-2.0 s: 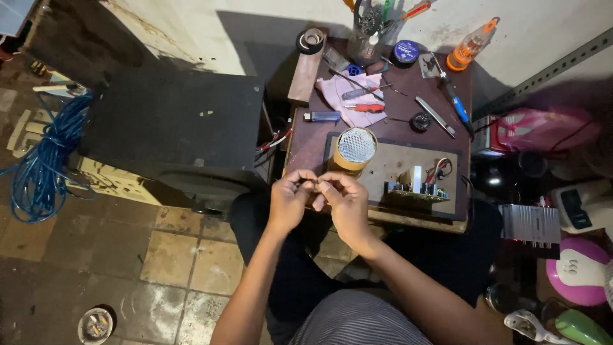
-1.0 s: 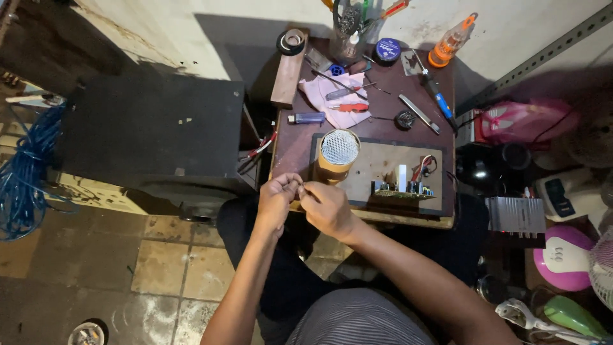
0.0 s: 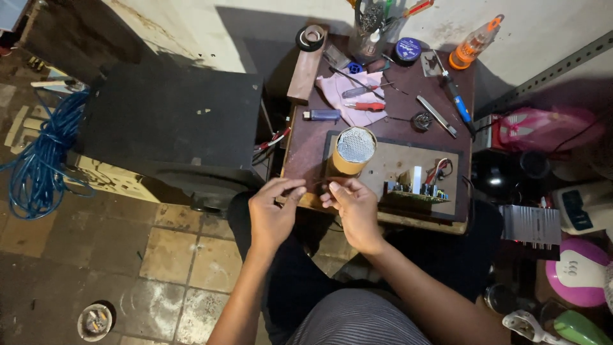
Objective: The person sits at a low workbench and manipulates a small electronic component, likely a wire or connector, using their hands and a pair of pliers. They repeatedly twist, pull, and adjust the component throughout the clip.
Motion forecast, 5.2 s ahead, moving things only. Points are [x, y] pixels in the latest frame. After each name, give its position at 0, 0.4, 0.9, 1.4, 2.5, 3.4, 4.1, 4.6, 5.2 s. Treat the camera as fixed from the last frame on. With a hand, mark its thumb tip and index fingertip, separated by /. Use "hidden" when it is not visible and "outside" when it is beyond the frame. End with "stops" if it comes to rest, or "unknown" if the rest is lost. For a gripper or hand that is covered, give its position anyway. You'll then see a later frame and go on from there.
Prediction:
small wire-wound coil with thin leads: [324, 188] [324, 191] [321, 192] [314, 186] [316, 184] [318, 175] [313, 181] stops
left hand: [305, 189]/[306, 183] [312, 197]/[315, 198] [319, 191]/[319, 189] [311, 190]/[315, 195] [311, 180]/[315, 176] [311, 181]/[307, 181] [311, 186]/[312, 180] stops
right hand: [331, 184]/[330, 183] [330, 190]/[331, 181] [325, 197]/[323, 184] [323, 191]/[314, 184] [322, 177]/[317, 183] [329, 174]/[322, 171] [317, 185]/[313, 186] stops

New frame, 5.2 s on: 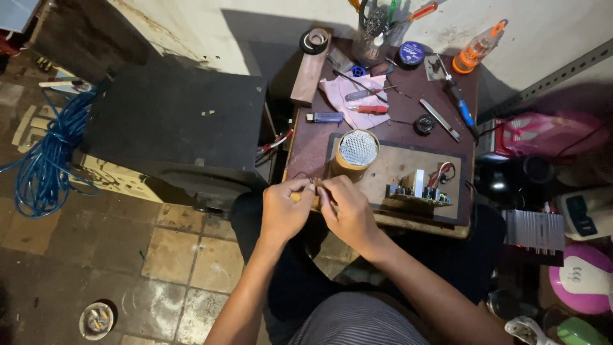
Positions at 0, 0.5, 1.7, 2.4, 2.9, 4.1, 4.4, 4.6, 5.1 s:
small wire-wound coil with thin leads: [316, 182] [313, 184] [321, 186] [320, 182] [318, 181] [302, 173] [306, 173] [308, 171] [312, 169]
slim silver utility knife: [440, 119] [440, 119] [440, 119] [440, 119] [440, 119] [440, 119] [434, 115] [435, 116] [439, 95]
left hand: [311, 190]/[314, 185] [309, 190]/[317, 188] [317, 191]/[321, 192] [322, 190]/[320, 183] [313, 182]/[319, 182] [297, 175]/[299, 178] [299, 173]/[303, 177] [302, 171]/[306, 173] [305, 168]/[307, 170]
right hand: [322, 187]/[318, 187] [318, 192]/[312, 184] [327, 190]/[326, 184] [328, 187]/[324, 182] [320, 188]/[316, 185] [406, 151]/[404, 152] [440, 121]/[443, 120] [442, 129]/[448, 129] [440, 109]/[450, 100]

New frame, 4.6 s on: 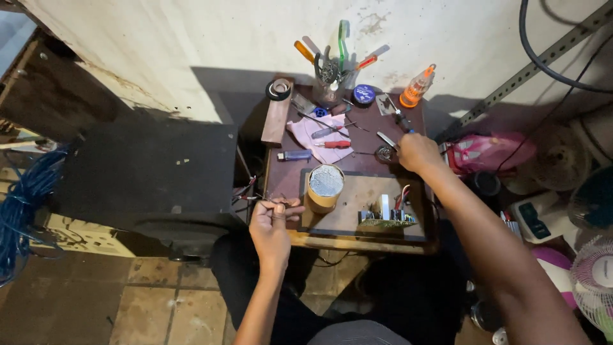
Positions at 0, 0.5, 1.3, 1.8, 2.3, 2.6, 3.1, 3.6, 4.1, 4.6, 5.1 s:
slim silver utility knife: [392, 144] [391, 126] [332, 218] [331, 213] [313, 217] [311, 219] [310, 219] [309, 218] [306, 215] stops
right hand: [400, 154]/[405, 154] [394, 138]/[401, 130] [334, 228]/[325, 217] [333, 217]/[335, 232] [320, 226]/[313, 216] [317, 228]/[310, 220] [317, 228]/[312, 219] [314, 228]/[313, 216] stops

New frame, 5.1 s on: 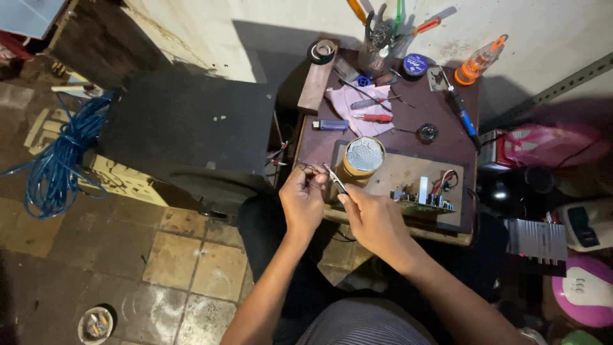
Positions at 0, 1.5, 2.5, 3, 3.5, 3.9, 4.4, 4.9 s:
small wire-wound coil with thin leads: [317, 172] [319, 178] [321, 190] [323, 174] [310, 178] [308, 176] [309, 176] [313, 173]
slim silver utility knife: [340, 187] [385, 175] stops
left hand: [322, 171]/[325, 176] [319, 175]/[318, 179] [320, 190]/[319, 194] [323, 177]/[319, 175] [310, 174]/[307, 179] [308, 171]/[306, 176] [308, 171]/[304, 177] [311, 166]/[311, 176]
right hand: [342, 200]/[342, 189] [396, 119]/[392, 111] [331, 192]/[326, 190] [331, 179]/[327, 174] [317, 179]/[310, 178] [317, 177]/[312, 175] [315, 178]/[310, 175] [321, 174]/[314, 175]

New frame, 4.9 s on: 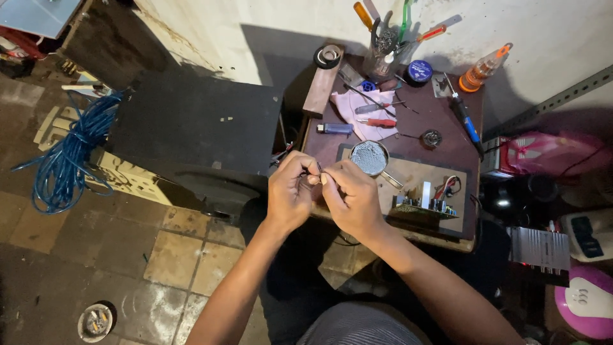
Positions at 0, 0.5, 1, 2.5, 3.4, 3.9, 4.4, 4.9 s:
small wire-wound coil with thin leads: [319, 174] [318, 174] [314, 173] [309, 168] [315, 171] [322, 164] [330, 160] [328, 161]
left hand: [317, 168]/[316, 177] [313, 169]/[316, 180] [315, 171]/[312, 176] [305, 166]/[297, 155] [317, 165]/[319, 162] [316, 169]/[319, 169] [327, 168]/[326, 158] [326, 163]/[331, 159]
right hand: [326, 176]/[319, 176] [325, 177]/[316, 178] [324, 174]/[316, 167] [311, 174]/[305, 163] [324, 166]/[318, 163] [322, 175]/[328, 155] [339, 161]/[335, 155] [341, 156]/[336, 169]

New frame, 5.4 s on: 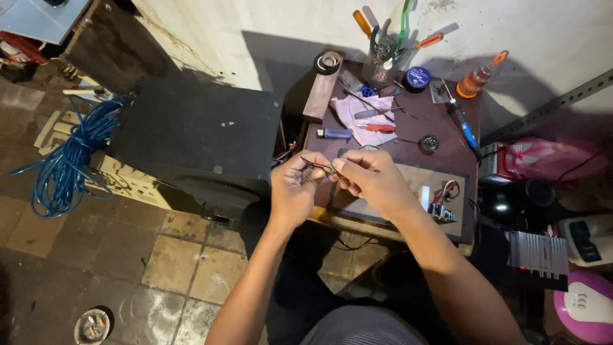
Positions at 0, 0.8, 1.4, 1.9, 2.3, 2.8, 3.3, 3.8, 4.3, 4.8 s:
small wire-wound coil with thin leads: [329, 171] [329, 164] [329, 160] [327, 152] [325, 161] [325, 172] [326, 167] [324, 171] stops
left hand: [325, 168]/[329, 167] [328, 163]/[327, 157] [331, 164]/[328, 164] [335, 172]/[328, 168] [329, 168]/[335, 171] [321, 183]/[328, 195] [318, 164]/[323, 186] [321, 166]/[325, 185] [319, 170]/[325, 181] [314, 167]/[325, 193]
right hand: [339, 164]/[335, 176] [339, 167]/[332, 154] [336, 162]/[331, 157] [339, 155]/[340, 151] [338, 166]/[335, 164] [334, 171]/[333, 178] [333, 168]/[332, 168] [328, 172]/[320, 177] [329, 179]/[322, 185] [329, 168]/[327, 155]

